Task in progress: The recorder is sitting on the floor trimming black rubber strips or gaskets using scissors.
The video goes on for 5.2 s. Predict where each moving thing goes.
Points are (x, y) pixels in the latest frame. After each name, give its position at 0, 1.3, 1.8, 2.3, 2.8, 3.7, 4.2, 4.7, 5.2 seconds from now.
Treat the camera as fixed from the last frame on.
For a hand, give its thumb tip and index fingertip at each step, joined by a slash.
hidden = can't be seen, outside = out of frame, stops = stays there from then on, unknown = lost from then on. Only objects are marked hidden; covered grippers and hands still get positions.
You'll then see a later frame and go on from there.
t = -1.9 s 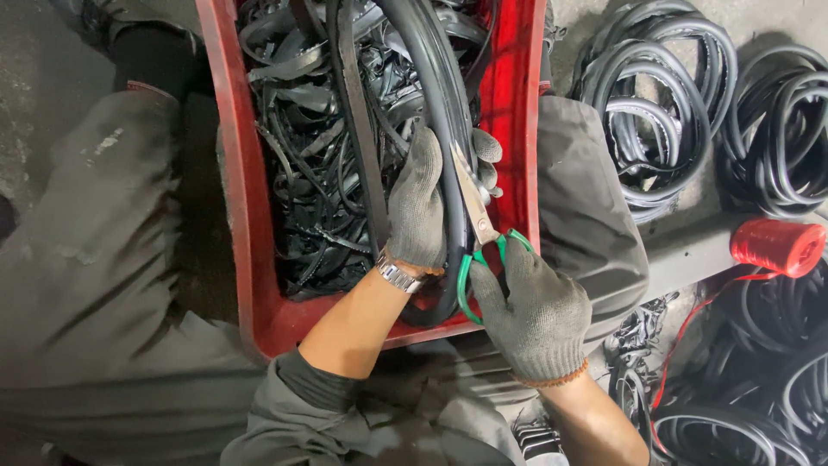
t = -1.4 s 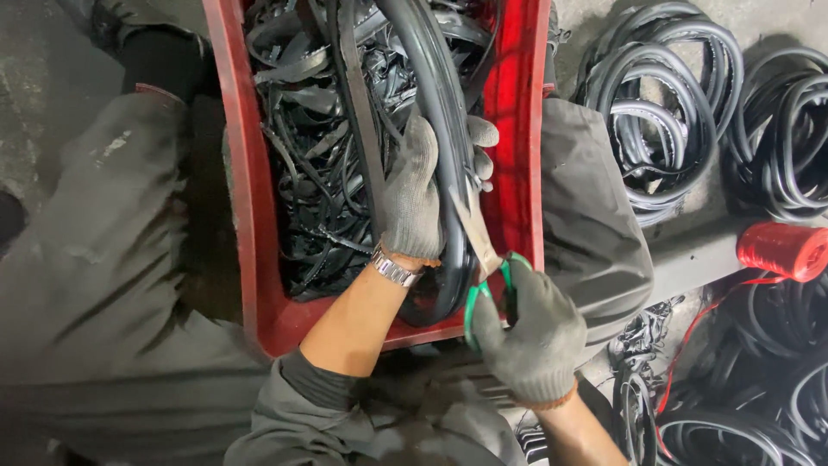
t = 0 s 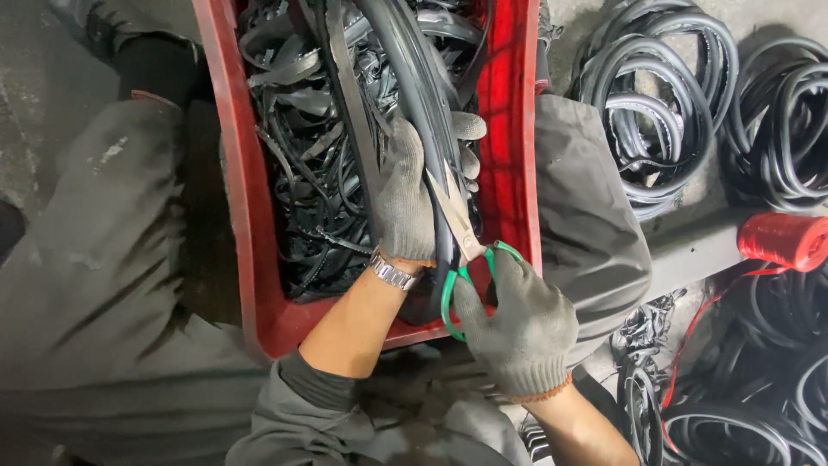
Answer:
green-handled scissors: (471, 251) (468, 285) (508, 268) (444, 310) (487, 235) (426, 281) (442, 236) (454, 177) (477, 235)
black rubber ring gasket: (437, 129) (428, 145) (437, 175) (393, 144) (387, 163) (374, 127) (394, 139) (418, 170) (457, 159)
left hand: (402, 125)/(460, 129) (378, 114)/(427, 100) (397, 157)/(446, 152) (351, 92)/(384, 85) (363, 118)/(375, 76) (337, 85)/(326, 39) (380, 126)/(355, 66) (391, 148)/(396, 84) outside
right hand: (461, 280)/(491, 257) (456, 312)/(487, 295) (508, 297)/(517, 272) (446, 342)/(458, 303) (495, 270)/(466, 260) (422, 314)/(436, 284) (442, 267)/(449, 250) (455, 210)/(457, 194) (483, 262)/(462, 247)

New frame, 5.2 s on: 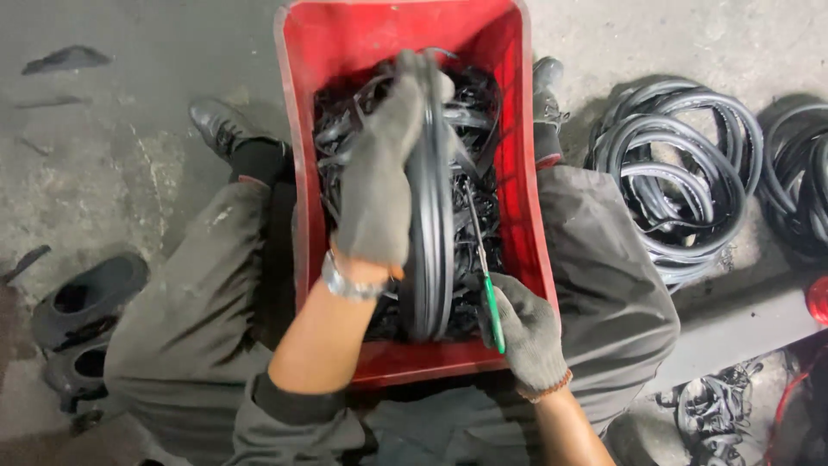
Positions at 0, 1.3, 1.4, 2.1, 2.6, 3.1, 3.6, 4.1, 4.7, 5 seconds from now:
green-handled scissors: (485, 271) (446, 280) (449, 271) (468, 265) (511, 271) (463, 303) (464, 317) (464, 312) (453, 293) (457, 261)
black rubber ring gasket: (432, 192) (405, 162) (410, 160) (429, 195) (462, 161) (426, 168) (417, 173) (423, 176) (413, 174) (428, 173)
left hand: (399, 83)/(440, 99) (397, 173)/(383, 141) (407, 178)/(389, 147) (428, 156)/(424, 130) (458, 157)/(453, 114) (425, 177)/(405, 142) (411, 173)/(393, 140) (415, 177)/(398, 143) (408, 179)/(392, 146) (421, 183)/(399, 148)
right hand: (491, 290)/(476, 283) (444, 305)/(455, 280) (447, 293)/(456, 272) (473, 277)/(470, 266) (515, 287)/(493, 279) (466, 328)/(474, 299) (472, 334)/(474, 310) (466, 335)/(475, 309) (451, 314)/(462, 293) (453, 285)/(462, 275)

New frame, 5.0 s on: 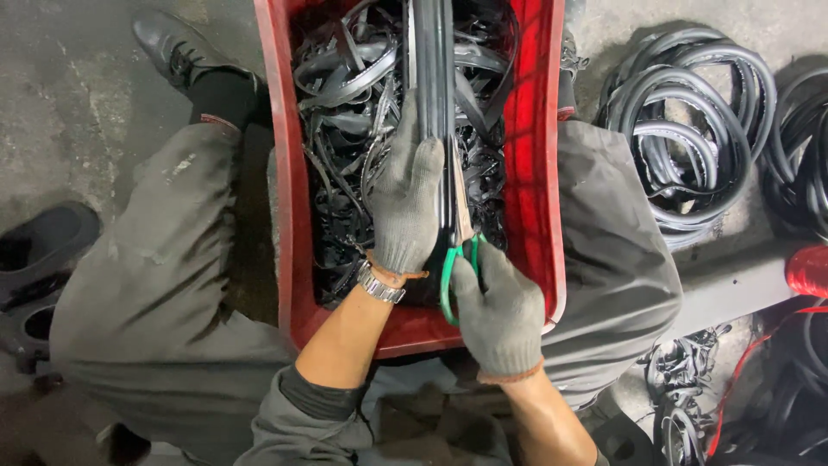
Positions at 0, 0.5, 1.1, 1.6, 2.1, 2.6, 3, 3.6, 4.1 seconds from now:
green-handled scissors: (463, 234) (480, 172) (497, 245) (487, 277) (463, 277) (482, 231) (493, 223) (504, 271) (490, 277)
black rubber ring gasket: (437, 127) (448, 135) (450, 167) (464, 143) (448, 131) (456, 135) (469, 154) (507, 158) (463, 131)
left hand: (429, 139)/(402, 91) (443, 164)/(422, 111) (475, 45)/(470, 80) (458, 131)/(454, 107) (443, 146)/(429, 98) (452, 166)/(436, 127) (458, 164)/(452, 120) (514, 69)/(515, 68) (462, 148)/(453, 109)
right hand: (456, 261)/(467, 250) (480, 194)/(485, 187) (502, 265)/(487, 257) (486, 307)/(484, 283) (460, 305)/(474, 278) (475, 256)/(482, 246) (494, 248)/(495, 230) (501, 295)/(492, 277) (488, 303)/(494, 278)

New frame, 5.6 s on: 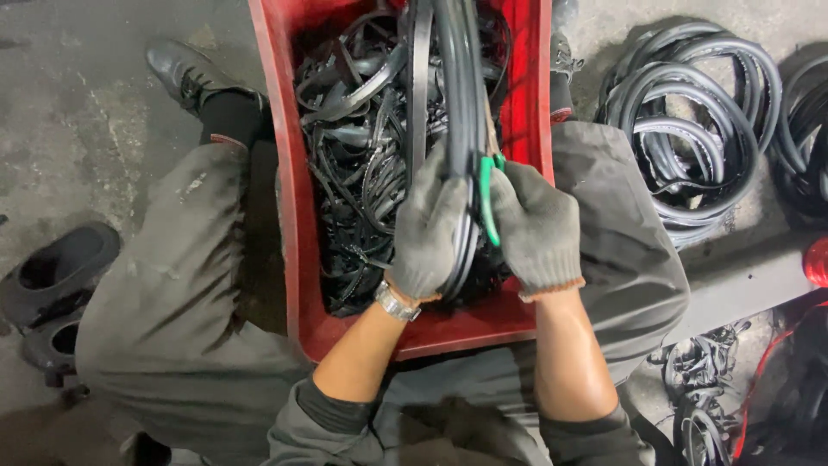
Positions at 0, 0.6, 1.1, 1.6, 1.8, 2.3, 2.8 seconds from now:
green-handled scissors: (492, 158) (502, 241) (496, 277) (471, 285) (467, 283) (463, 252) (460, 212)
black rubber ring gasket: (464, 136) (474, 148) (439, 132) (437, 137) (434, 139) (429, 135) (428, 131)
left hand: (450, 181)/(439, 136) (462, 90)/(469, 65) (435, 136)/(421, 95) (432, 139)/(407, 99) (430, 139)/(405, 101) (423, 143)/(409, 107) (423, 150)/(419, 129)
right hand: (488, 184)/(494, 184) (509, 260)/(497, 250) (501, 299)/(492, 284) (470, 310)/(481, 282) (466, 306)/(475, 280) (459, 279)/(471, 258) (454, 235)/(466, 222)

